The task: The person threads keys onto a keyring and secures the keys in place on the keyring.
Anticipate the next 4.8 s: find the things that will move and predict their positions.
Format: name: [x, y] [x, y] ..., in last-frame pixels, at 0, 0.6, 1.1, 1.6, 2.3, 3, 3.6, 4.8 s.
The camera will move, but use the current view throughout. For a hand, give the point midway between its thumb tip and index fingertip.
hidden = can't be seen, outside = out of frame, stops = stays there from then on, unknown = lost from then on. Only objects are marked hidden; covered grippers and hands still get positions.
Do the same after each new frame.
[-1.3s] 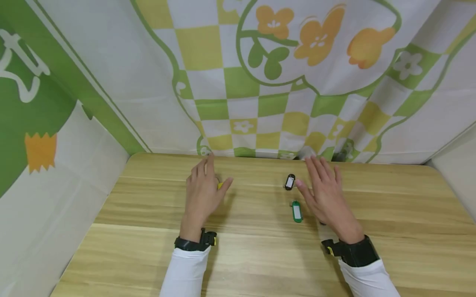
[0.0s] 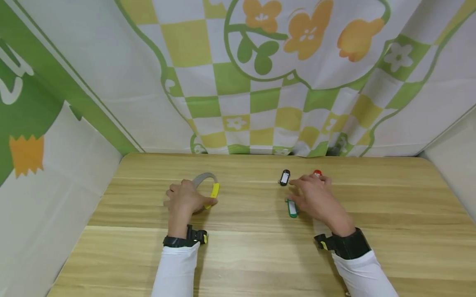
metal key ring plate with yellow handle: [204, 190] [206, 191] [207, 191] [208, 179] [218, 172] [233, 174] [249, 181] [240, 178]
key with green tag: [292, 208] [292, 208] [290, 208] [290, 209] [290, 208] [279, 198] [280, 191] [277, 192]
left hand: [198, 194] [197, 194] [201, 193] [206, 185] [213, 172] [226, 175] [238, 183] [234, 178]
right hand: [281, 190] [279, 198] [279, 198] [277, 198] [277, 197] [275, 195] [271, 184] [274, 182]

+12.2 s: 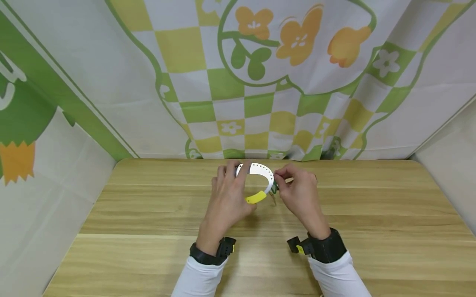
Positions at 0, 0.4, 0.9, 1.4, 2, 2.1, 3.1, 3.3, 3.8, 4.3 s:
key with green tag: [274, 188] [273, 188] [266, 184] [267, 186] [264, 184] [265, 184] [265, 182] [264, 182] [271, 178] [272, 184]

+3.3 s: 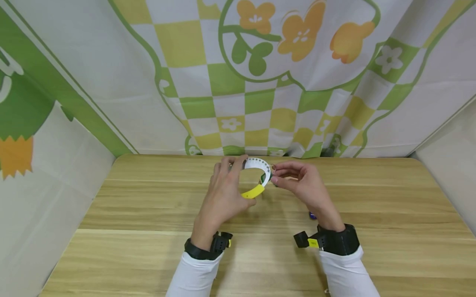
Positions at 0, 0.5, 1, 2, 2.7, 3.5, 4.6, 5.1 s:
key with green tag: [264, 179] [271, 176] [272, 181] [273, 180] [271, 181] [271, 178] [274, 181] [270, 179]

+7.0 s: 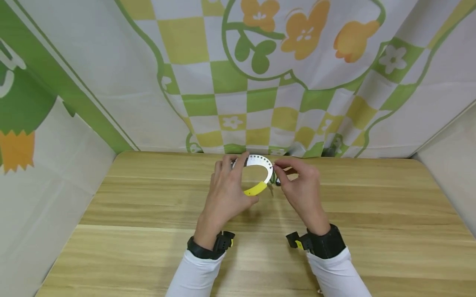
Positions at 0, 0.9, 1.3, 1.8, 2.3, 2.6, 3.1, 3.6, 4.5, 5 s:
key with green tag: [273, 178] [266, 176] [263, 178] stops
key with blue tag: hidden [313, 210] [313, 210] [313, 210] [313, 210] [315, 208] [313, 210] [309, 206] [306, 197] [294, 186]
right hand: [267, 165] [270, 165] [288, 172] [298, 189] [305, 204] [304, 208] [306, 211] [303, 207] [297, 187] [288, 176]

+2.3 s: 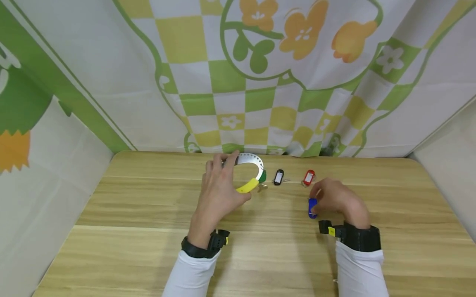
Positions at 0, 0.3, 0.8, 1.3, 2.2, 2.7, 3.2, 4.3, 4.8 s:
metal key ring plate with yellow handle: [245, 172] [245, 172] [245, 173] [245, 173] [245, 173] [245, 174] [243, 175] [250, 182] [253, 185]
key with green tag: [263, 177] [262, 176] [262, 177] [262, 177] [261, 177] [262, 178] [260, 183] [264, 192] [268, 195]
key with blue tag: [312, 208] [313, 208] [312, 209] [308, 206] [304, 196] [293, 186] [285, 182] [277, 182] [275, 182]
left hand: [238, 173] [238, 173] [238, 172] [238, 173] [238, 173] [238, 173] [233, 174] [239, 182] [244, 184]
right hand: [303, 204] [302, 207] [304, 210] [302, 207] [296, 187] [286, 176] [280, 171] [274, 172] [270, 173]

